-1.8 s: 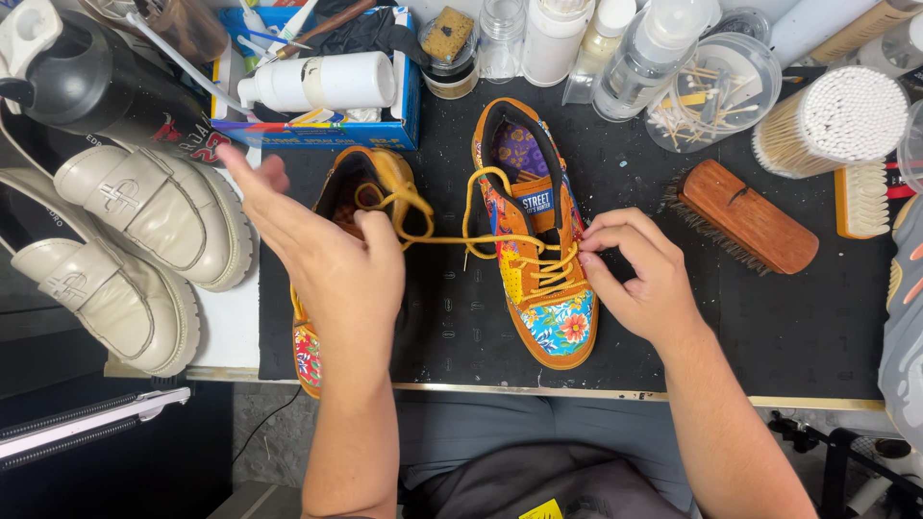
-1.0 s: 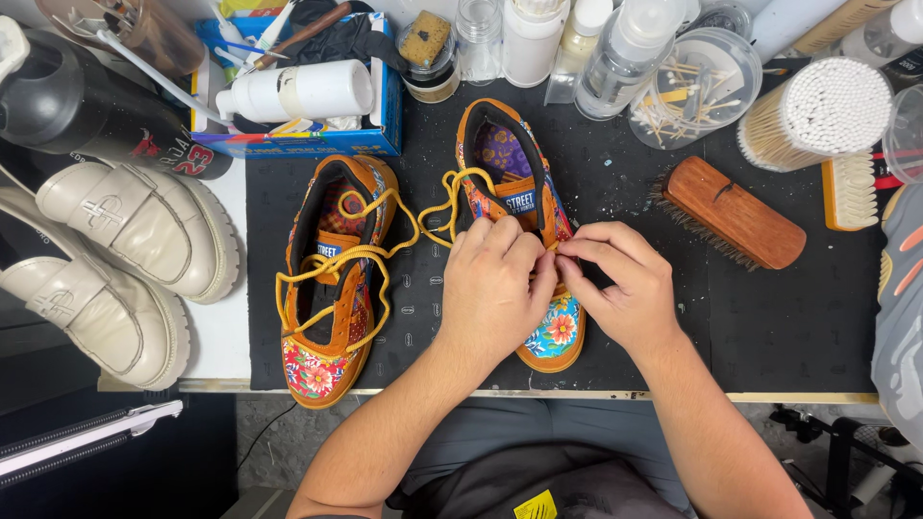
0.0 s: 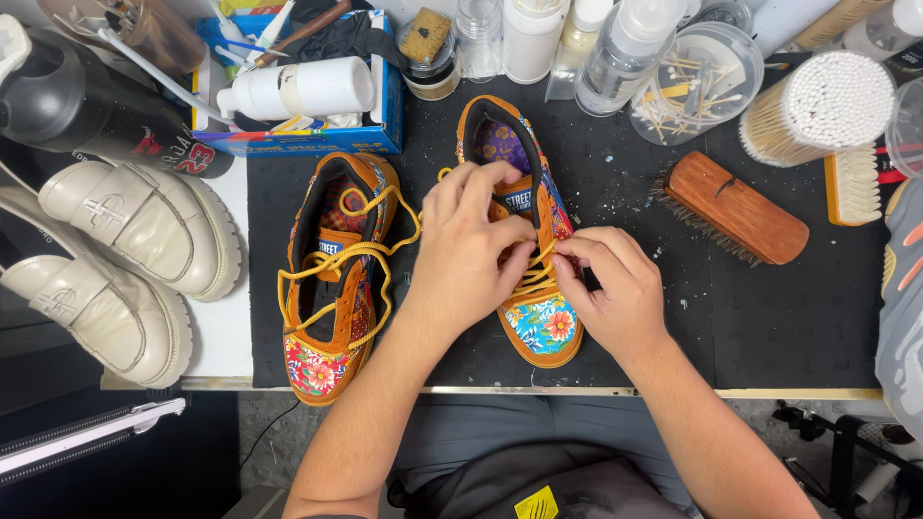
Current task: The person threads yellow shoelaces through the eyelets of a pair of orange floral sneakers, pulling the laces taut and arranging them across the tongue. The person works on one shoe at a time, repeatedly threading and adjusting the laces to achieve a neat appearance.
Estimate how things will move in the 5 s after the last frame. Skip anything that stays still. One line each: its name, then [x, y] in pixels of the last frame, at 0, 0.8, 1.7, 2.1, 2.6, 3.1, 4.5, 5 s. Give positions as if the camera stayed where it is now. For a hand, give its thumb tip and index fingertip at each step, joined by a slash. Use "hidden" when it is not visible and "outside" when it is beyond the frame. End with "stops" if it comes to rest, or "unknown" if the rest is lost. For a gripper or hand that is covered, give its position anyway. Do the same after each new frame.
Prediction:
yellow shoelace: [537, 274] [527, 262] [455, 206] [453, 199] [453, 195] [458, 204] [521, 264] [525, 271]
left hand: [527, 252]/[524, 234] [536, 268]/[521, 250] [561, 268]/[559, 240] [555, 265]/[558, 234] [547, 267]/[558, 230] [548, 262]/[549, 232] [509, 246]/[503, 227] [513, 228]/[515, 207]
right hand: [559, 258]/[562, 245] [553, 259]/[560, 249] [568, 209]/[558, 158] [560, 218]/[541, 177] [552, 213]/[522, 164] [545, 209]/[529, 165] [535, 221]/[523, 194] [535, 219]/[533, 196]

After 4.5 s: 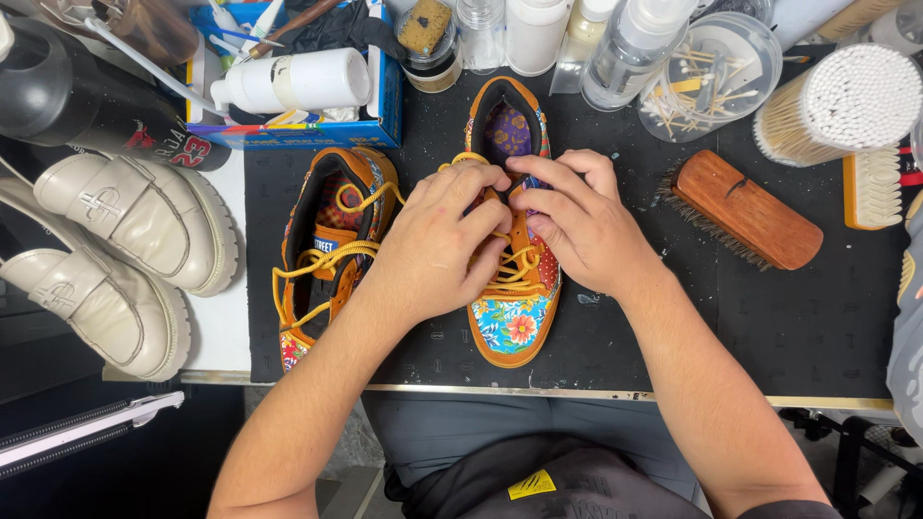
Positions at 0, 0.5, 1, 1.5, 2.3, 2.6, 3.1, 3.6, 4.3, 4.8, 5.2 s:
orange floral sneaker with blue toe: [512, 223] [513, 231] [516, 234] [515, 237] [520, 236] [517, 236] [522, 239] [525, 231] [517, 248] stops
yellow shoelace: [513, 267] [518, 273] [521, 274] [522, 272] [540, 271] [542, 266] [548, 269] [552, 268] [508, 288] [520, 281] [513, 275]
left hand: [502, 248]/[495, 229] [507, 229]/[509, 208] [518, 237]/[516, 224] [512, 218]/[507, 205] [531, 213]/[515, 178] [529, 216]/[544, 162] [525, 199]/[527, 163] [541, 208]/[552, 181] [546, 214]/[541, 200] [455, 226]/[448, 217] [371, 332]/[368, 314]
right hand: [530, 221]/[517, 194] [530, 220]/[528, 197] [532, 229]/[538, 211] [537, 238]/[547, 231] [521, 331]/[578, 201] [534, 322]/[574, 200] [540, 315]/[582, 210] [530, 318]/[598, 220] [523, 293]/[526, 280] [634, 282]/[660, 290] [816, 204]/[833, 192]

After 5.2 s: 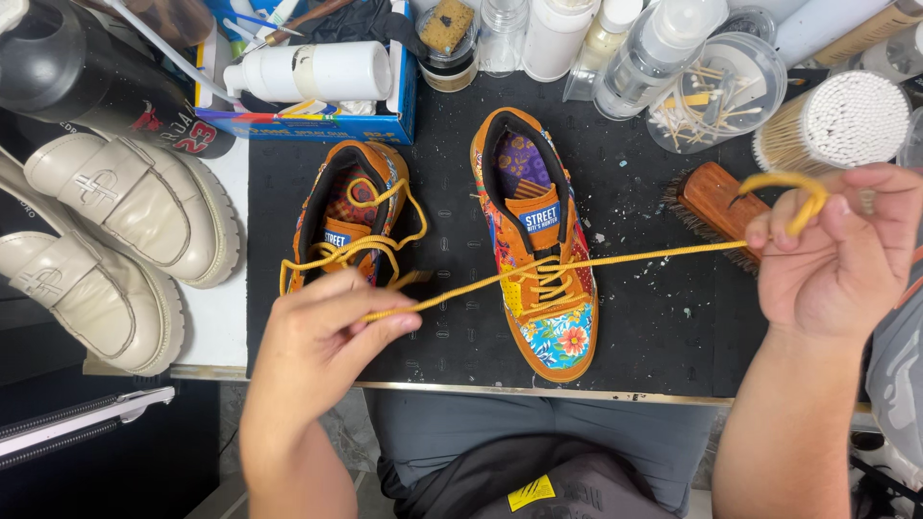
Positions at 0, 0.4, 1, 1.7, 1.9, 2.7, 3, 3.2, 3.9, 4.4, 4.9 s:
yellow shoelace: [548, 270] [549, 268] [551, 272] [549, 272] [551, 274] [582, 263] [565, 273] [569, 273] [555, 273] stops
left hand: [408, 322]/[404, 304] [210, 294]/[174, 287] [207, 312]/[218, 297] [516, 286]/[507, 274] [492, 270]/[499, 263] [568, 274]/[572, 253] [533, 188]/[549, 148] [567, 201]/[583, 146] [544, 249]/[598, 178] [536, 257]/[594, 188] [544, 242]/[601, 180]
right hand: [833, 212]/[851, 201] [830, 199]/[852, 185] [839, 224]/[850, 215] [584, 271]/[585, 254] [627, 245]/[622, 236] [605, 276]/[599, 253] [815, 183]/[830, 174] [664, 241]/[680, 220] [577, 263]/[581, 255] [573, 269]/[578, 258] [585, 274]/[567, 242]

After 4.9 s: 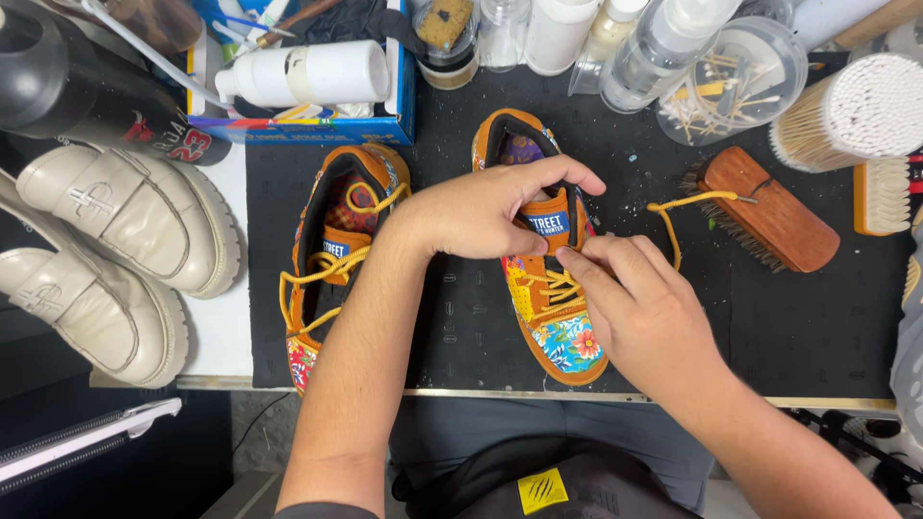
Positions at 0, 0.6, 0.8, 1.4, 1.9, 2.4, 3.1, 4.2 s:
yellow shoelace: [558, 285] [554, 287] [551, 285] [552, 291] [548, 293] [669, 242] [681, 246] [564, 285]
left hand: [542, 253]/[600, 187] [555, 228]/[589, 162] [549, 226]/[580, 166] [562, 220]/[590, 152] [559, 221]/[589, 156] [560, 222]/[590, 158] [553, 225]/[589, 171] [462, 285]/[464, 310]
right hand: [585, 286]/[566, 254] [575, 272]/[571, 265] [573, 271]/[569, 264] [560, 276]/[552, 255] [551, 277]/[551, 258] [544, 287]/[546, 278] [542, 284]/[540, 269] [527, 214]/[536, 208]

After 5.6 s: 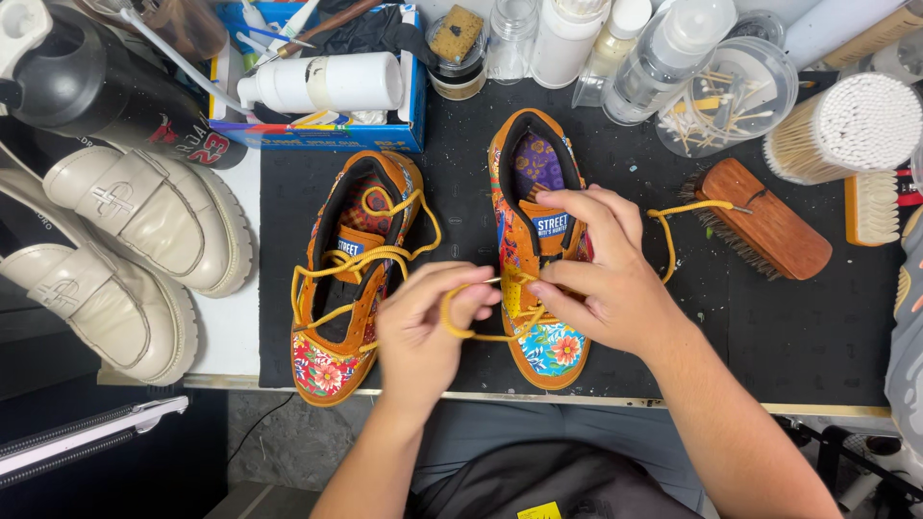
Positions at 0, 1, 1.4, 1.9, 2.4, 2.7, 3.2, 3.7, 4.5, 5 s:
yellow shoelace: [525, 308] [533, 289] [534, 289] [532, 288] [535, 291] [538, 295] [540, 295] [548, 294] [545, 295] [559, 275]
left hand: [473, 288]/[479, 273] [525, 269]/[517, 252] [524, 269]/[511, 255] [509, 279]/[539, 226] [514, 266]/[521, 236] [523, 270]/[511, 243] [528, 274]/[508, 247] [523, 264]/[521, 241] [532, 270]/[520, 245] [524, 294]/[516, 262]
right hand: [535, 291]/[545, 277] [550, 263]/[550, 251] [547, 260]/[547, 252] [545, 268]/[543, 249] [540, 267]/[531, 247] [535, 267]/[530, 250] [536, 259]/[536, 254] [540, 257]/[539, 245] [535, 256]/[535, 248] [747, 182]/[735, 175]

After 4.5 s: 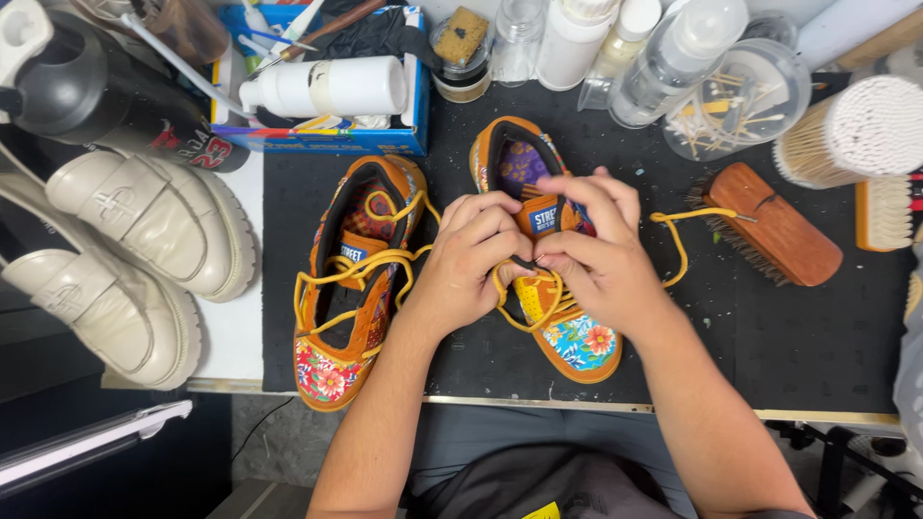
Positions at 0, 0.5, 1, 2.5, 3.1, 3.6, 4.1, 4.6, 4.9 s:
orange floral sneaker with blue toe: [547, 249] [555, 254] [560, 252] [566, 260] stops
yellow shoelace: [551, 300] [565, 278] [581, 274] [596, 280] [600, 280] [603, 289] [589, 292] [602, 283] [639, 295]
left hand: [537, 274]/[525, 250] [530, 298]/[521, 266] [533, 260]/[539, 230] [561, 227]/[554, 205] [606, 243]/[618, 189] [591, 276]/[613, 211] [579, 279]/[611, 215] [585, 261]/[586, 210] [614, 313]/[606, 289]
right hand: [540, 260]/[540, 252] [756, 185]/[744, 178] outside [632, 247]/[626, 245] [657, 261]/[651, 255] [650, 283]/[651, 271] [594, 276]/[606, 240] [662, 284]/[661, 261] [671, 309]/[681, 299]

